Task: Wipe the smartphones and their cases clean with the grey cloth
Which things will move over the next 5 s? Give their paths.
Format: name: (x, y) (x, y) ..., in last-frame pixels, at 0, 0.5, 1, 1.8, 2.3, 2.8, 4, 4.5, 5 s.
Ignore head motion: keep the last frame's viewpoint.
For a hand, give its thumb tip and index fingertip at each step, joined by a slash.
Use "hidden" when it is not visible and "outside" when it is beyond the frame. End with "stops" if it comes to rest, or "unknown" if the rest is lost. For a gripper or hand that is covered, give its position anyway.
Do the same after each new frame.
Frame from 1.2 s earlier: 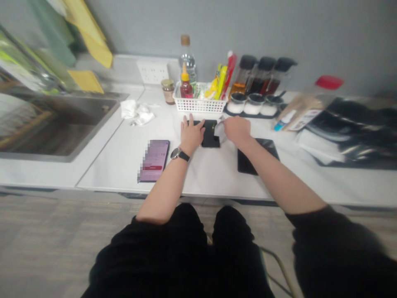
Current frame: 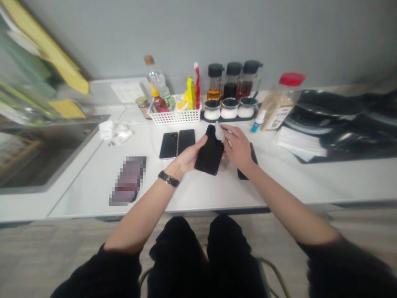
grey cloth: (219, 132) (209, 137) (196, 156) (210, 139) (208, 147) (197, 154) (198, 166) (208, 153) (220, 139)
grey-backed smartphone with barcode sticker: (210, 151) (208, 156) (208, 146) (210, 157) (207, 150) hidden (204, 140) (215, 147) (220, 150)
translucent dark phone case: (210, 151) (207, 156) (207, 146) (209, 157) (206, 149) hidden (203, 140) (213, 147) (219, 150)
left hand: (211, 138)/(218, 138) (203, 138)/(216, 142) (203, 139)/(218, 142) (203, 140)/(218, 144) (198, 137)/(214, 139) unknown
right hand: (226, 137)/(217, 129) (203, 170)/(204, 142) (198, 199)/(194, 155) (208, 168)/(212, 134) (210, 179)/(210, 143) (196, 195)/(196, 153) (192, 202)/(203, 164) (228, 169)/(216, 145) (229, 149)/(222, 144)

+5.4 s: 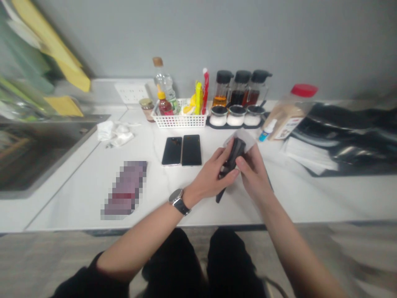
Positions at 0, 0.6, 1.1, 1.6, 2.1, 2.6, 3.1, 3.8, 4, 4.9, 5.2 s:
grey cloth: (244, 138) (246, 147) (235, 158) (250, 166) (250, 166) (250, 166) (250, 166) (250, 166) (250, 166) (250, 166) (240, 161)
grey-backed smartphone with barcode sticker: (231, 164) (227, 169) (217, 160) (223, 169) (224, 169) (221, 167) (220, 177) (220, 175) (221, 174) (246, 168) (214, 149)
translucent dark phone case: (231, 164) (227, 169) (216, 160) (222, 171) (224, 174) (221, 172) (222, 180) (220, 181) (220, 181) (208, 197) (206, 201)
left hand: (240, 172)/(235, 139) (234, 159)/(237, 151) (217, 146)/(224, 141) (215, 134)/(228, 140) (211, 139)/(226, 140) (213, 144)/(221, 150) (214, 148)/(215, 167) (219, 145)/(214, 166) (220, 144)/(211, 167) (222, 162)/(224, 161) (202, 135)/(222, 134)
right hand: (236, 158)/(234, 137) (246, 139)/(237, 143) (229, 163)/(228, 151) (211, 180)/(222, 157) (213, 183)/(225, 159) (218, 185)/(226, 156) (222, 192)/(224, 159) (214, 194)/(223, 162) (213, 191)/(226, 164) (238, 162)/(237, 155) (225, 142)/(222, 131)

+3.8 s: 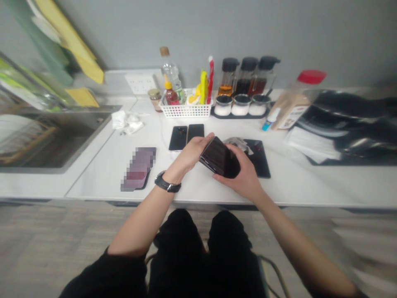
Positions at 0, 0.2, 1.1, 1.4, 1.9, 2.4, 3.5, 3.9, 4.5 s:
grey cloth: (239, 145) (239, 145) (239, 145) (235, 143) (230, 141) (199, 131) (197, 140) (203, 128) (206, 125)
grey-backed smartphone with barcode sticker: (220, 158) (220, 158) (244, 152) (215, 136) (208, 135) (213, 140) (212, 141) (214, 146) (212, 146)
translucent dark phone case: (218, 161) (219, 162) (210, 175) (199, 177) stops
left hand: (219, 130)/(214, 150) (220, 130)/(212, 151) (222, 147)/(224, 147) (205, 122)/(224, 122) (195, 120)/(218, 124) (204, 125)/(222, 127) stops
right hand: (213, 174)/(223, 147) (213, 172)/(226, 149) (236, 147)/(237, 142) (225, 128)/(224, 118) (241, 140)/(238, 140) (208, 159)/(204, 142) (194, 188)/(202, 145) (192, 174)/(204, 134) (194, 170)/(209, 131)

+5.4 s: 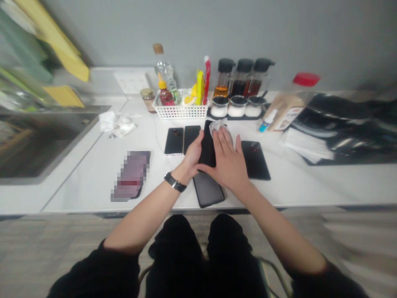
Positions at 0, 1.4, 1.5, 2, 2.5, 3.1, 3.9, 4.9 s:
grey cloth: (217, 127) (199, 136) (199, 149) (199, 150) (210, 149) (223, 167) (204, 143) (211, 118)
grey-backed smartphone with barcode sticker: hidden (206, 143) (204, 141) (205, 141) (203, 144) (208, 137) (209, 139) (212, 150)
right hand: (193, 166)/(212, 133) (178, 183)/(196, 142) (177, 204)/(196, 155) (196, 177)/(194, 157) (213, 164)/(205, 152) (220, 163)/(220, 154) (190, 184)/(202, 152) (220, 139)/(212, 119)

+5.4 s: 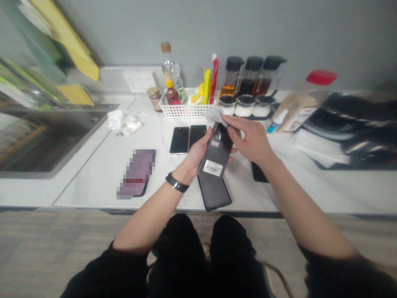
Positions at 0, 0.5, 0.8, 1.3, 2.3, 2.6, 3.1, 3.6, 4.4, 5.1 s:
grey cloth: (215, 114) (204, 134) (214, 139) (213, 138) (216, 142) (224, 148) hidden hidden hidden hidden
grey-backed smartphone with barcode sticker: (218, 151) (217, 148) (215, 147) (215, 147) (216, 145) (219, 147) (247, 147) (240, 154) (241, 164) (252, 169)
left hand: (212, 129)/(231, 133) (206, 130)/(222, 127) (202, 126)/(224, 128) (204, 128)/(224, 128) (204, 129)/(225, 130) (206, 125)/(226, 129) (230, 129)/(230, 124) (230, 135)/(229, 135) (232, 140)/(227, 147) (199, 173)/(194, 175)
right hand: (227, 129)/(216, 118) (208, 169)/(203, 147) (208, 182)/(209, 152) (194, 187)/(207, 148) (197, 186)/(209, 151) (217, 169)/(219, 152) (242, 160)/(241, 157) (231, 169)/(236, 149) (234, 178)/(240, 163) (230, 178)/(219, 160)

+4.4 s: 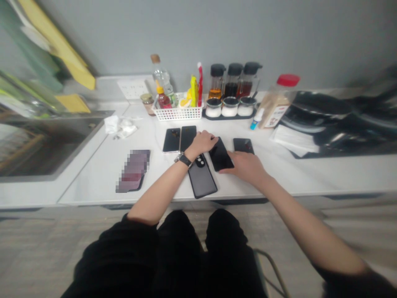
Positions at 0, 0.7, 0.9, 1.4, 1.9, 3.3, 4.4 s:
grey cloth: hidden hidden (208, 170) (208, 143) (206, 153) (206, 164) hidden
translucent dark phone case: (202, 175) (200, 176) (194, 186) (203, 171) (203, 164) (197, 146) (211, 153)
left hand: (218, 137)/(215, 144) (189, 167)/(185, 170) (193, 172)/(199, 166) (196, 152)/(210, 150) (194, 148)/(215, 148) (190, 131)/(204, 133) (217, 153)/(210, 141)
right hand: (220, 170)/(227, 157) (214, 169)/(205, 154) (206, 170)/(199, 164) (192, 182)/(196, 151) (186, 209)/(195, 162) (192, 219)/(203, 166) (231, 161)/(227, 159)

